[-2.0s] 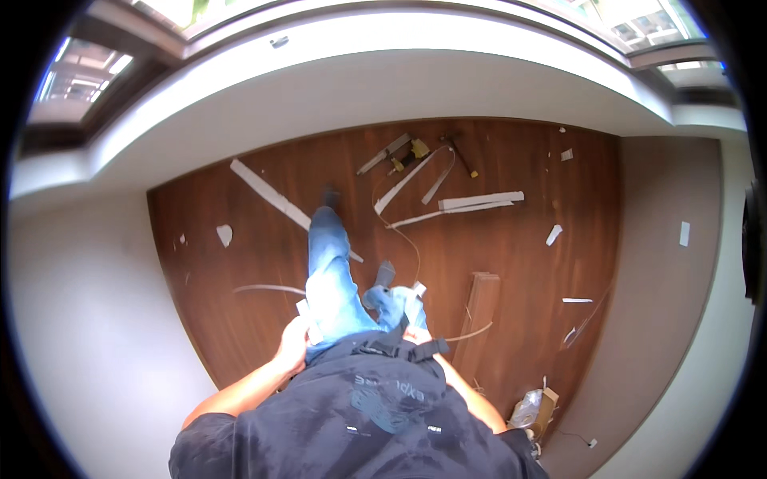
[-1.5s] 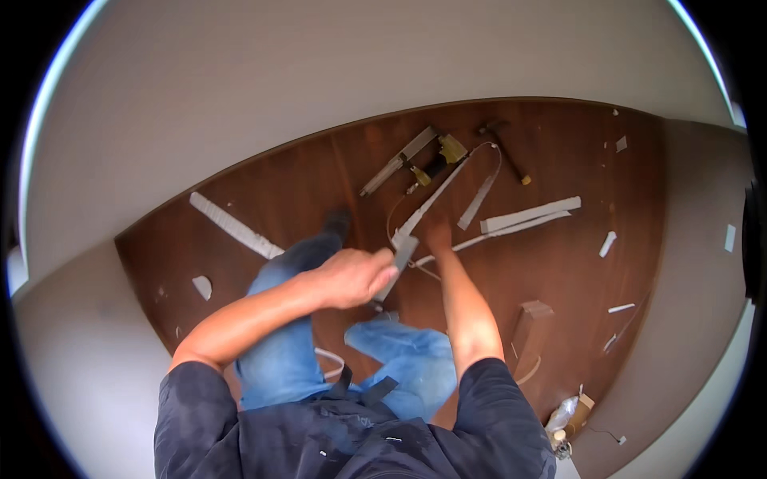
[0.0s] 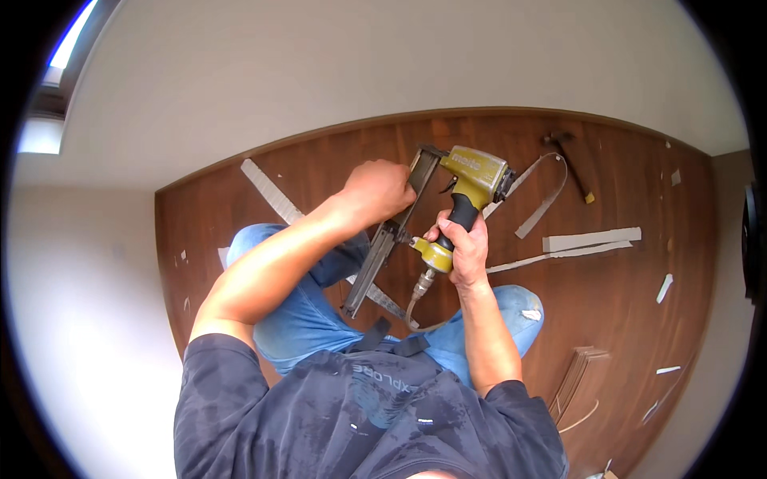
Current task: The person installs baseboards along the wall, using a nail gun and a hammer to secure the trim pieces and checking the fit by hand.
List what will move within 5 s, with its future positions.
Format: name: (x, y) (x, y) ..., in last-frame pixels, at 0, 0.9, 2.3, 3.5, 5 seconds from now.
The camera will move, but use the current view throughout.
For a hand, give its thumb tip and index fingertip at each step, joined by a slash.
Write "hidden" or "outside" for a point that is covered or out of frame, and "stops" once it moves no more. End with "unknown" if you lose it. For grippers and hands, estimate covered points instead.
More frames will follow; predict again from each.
yellow pneumatic nail gun: (446, 204) (487, 182) (461, 201) (454, 207) (443, 147)
beige air hose: (419, 328) (387, 312) (431, 279) (451, 286) (469, 187)
left hand: (407, 187)/(394, 190) (395, 208)/(404, 180) (383, 140)/(385, 139) (389, 130)/(389, 133) (399, 130)/(398, 132)
right hand: (444, 221)/(453, 205) (496, 196)/(492, 193) (458, 204)/(463, 196) (472, 199)/(462, 183) (419, 155)/(421, 135)

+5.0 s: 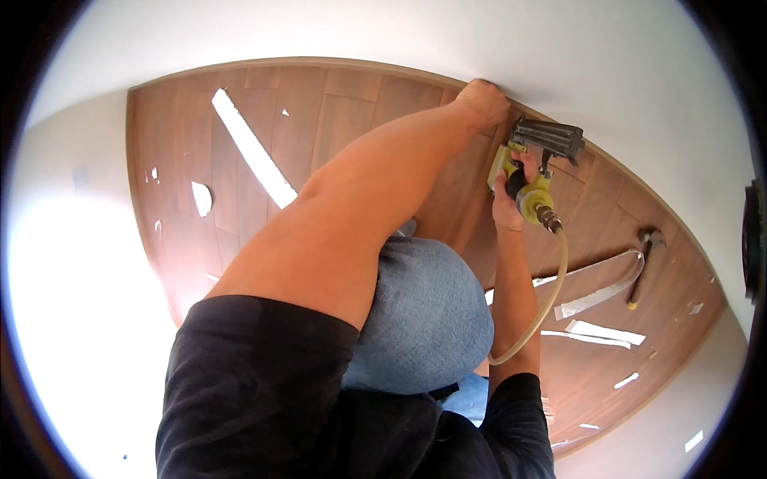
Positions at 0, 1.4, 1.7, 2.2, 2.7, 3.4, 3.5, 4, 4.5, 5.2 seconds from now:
yellow pneumatic nail gun: (535, 168) (533, 169) (535, 167) (535, 166) (535, 168) (552, 276) (552, 289) (527, 312) (517, 416) (413, 440)
beige air hose: (546, 309) (549, 310) (551, 309) (554, 307) (551, 308) (531, 377) (533, 380) (512, 416) outside outside
left hand: (490, 115)/(485, 112) (488, 110)/(484, 108) (488, 112)/(486, 110) (489, 113)/(485, 110) (489, 116)/(485, 112) (488, 112)/(484, 110) (485, 112)/(484, 110) (534, 169)/(536, 163) (494, 146)/(499, 145) (640, 233)/(647, 231)
right hand: (501, 173)/(522, 152) (499, 174)/(523, 154) (501, 170)/(524, 152) (502, 170)/(522, 151) (503, 172)/(523, 151) (508, 276)/(531, 267) (507, 285)/(529, 276) (495, 310)/(524, 303) (496, 400)/(523, 404) (395, 429)/(418, 434)

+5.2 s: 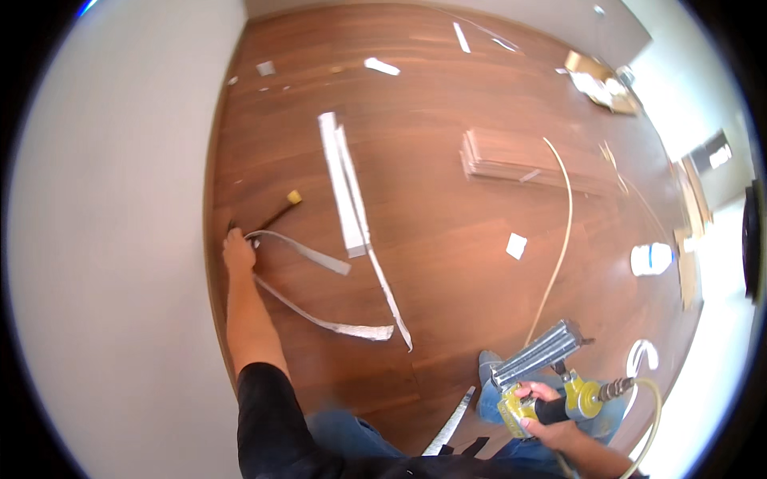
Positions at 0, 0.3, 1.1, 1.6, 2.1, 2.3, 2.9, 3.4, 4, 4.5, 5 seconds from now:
yellow pneumatic nail gun: (545, 381) (551, 378) (682, 413) hidden hidden hidden hidden hidden (732, 199) (722, 147) (716, 145)
claw hammer with yellow-tipped handle: (266, 223) (265, 226) (327, 449) hidden (700, 204) (663, 109) (637, 155) (636, 82) (681, 115) (676, 113) (670, 112)
beige air hose: (653, 431) (630, 443) (624, 316) hidden hidden (740, 195) (733, 191) (698, 172) (710, 198) (701, 142) (700, 144)
long looped white foam strip: (264, 285) (264, 285) (409, 437) (411, 419) (411, 419) (411, 419) hidden hidden hidden hidden hidden
left hand: (247, 240)/(242, 233) (240, 247)/(238, 243) (348, 471)/(324, 470) outside (695, 267)/(677, 274) (671, 138)/(651, 129) (640, 182)/(630, 181) (634, 90)/(630, 87) (681, 122)/(679, 121) (677, 115)/(673, 116) (670, 112)/(667, 114)
right hand: (522, 421)/(532, 384) (518, 413)/(521, 376) (574, 449)/(588, 418) unknown

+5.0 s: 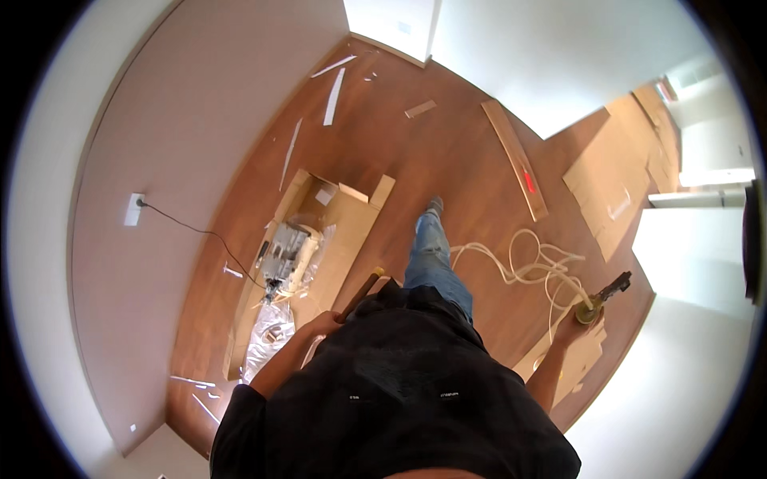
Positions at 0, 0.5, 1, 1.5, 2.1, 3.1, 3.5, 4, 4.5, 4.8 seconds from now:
yellow pneumatic nail gun: (599, 301) (595, 108) (564, 118) (509, 123) (508, 126) (506, 118) stops
claw hammer with yellow-tipped handle: (357, 297) (386, 143) (396, 44) (375, 61) (366, 87) (384, 69) stops
beige air hose: (527, 266) (511, 106) (487, 101) (470, 112) (466, 114) (472, 91) stops
left hand: (346, 327)/(346, 325) (375, 184)/(376, 190) (378, 60)/(375, 65) (358, 71)/(355, 69) (351, 99)/(347, 96) (375, 84)/(374, 81) (380, 84)/(378, 80) (411, 58)/(413, 56) (410, 66)/(412, 66) (421, 71)/(423, 71)
right hand: (580, 300)/(597, 298) (572, 109)/(585, 105) (551, 128)/(562, 126) (512, 132)/(515, 126) (508, 138)/(514, 132) (428, 68)/(438, 65) (434, 68)/(440, 67) (435, 69)/(437, 67) (438, 67)/(435, 63) (438, 65)/(434, 62)

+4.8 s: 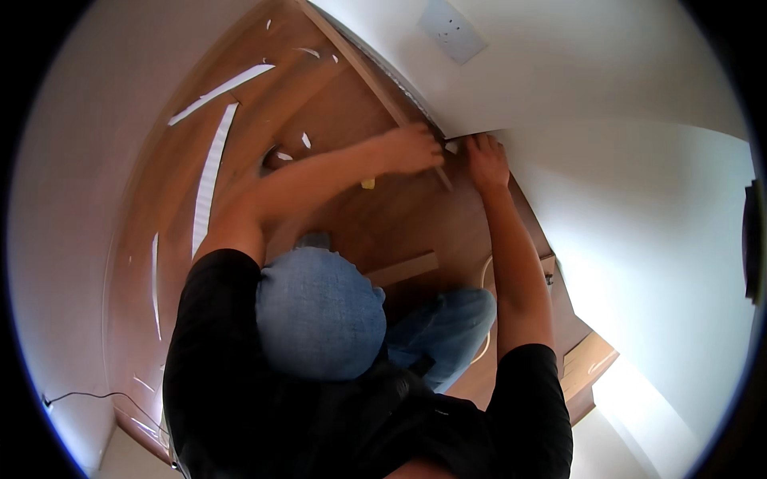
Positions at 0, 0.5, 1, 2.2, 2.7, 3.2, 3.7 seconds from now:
long wooden baseboard piece: (378, 91) (392, 151) (354, 201) (412, 381) (419, 376) (422, 372) (425, 379)
short mitered baseboard piece: (470, 143) (465, 140) (462, 190) (484, 464) (490, 454) (492, 448) (494, 443)
left hand: (423, 161)/(430, 159) (426, 238)/(466, 222) (404, 283)/(451, 276) (435, 441)/(506, 414) (446, 433)/(509, 409) (456, 419)/(508, 406) (453, 431)/(512, 406)
right hand: (472, 149)/(466, 134) (477, 157)/(476, 141) (458, 201)/(464, 179) (462, 424)/(506, 409) (466, 416)/(509, 401) (466, 412)/(509, 397) (470, 409)/(511, 392)

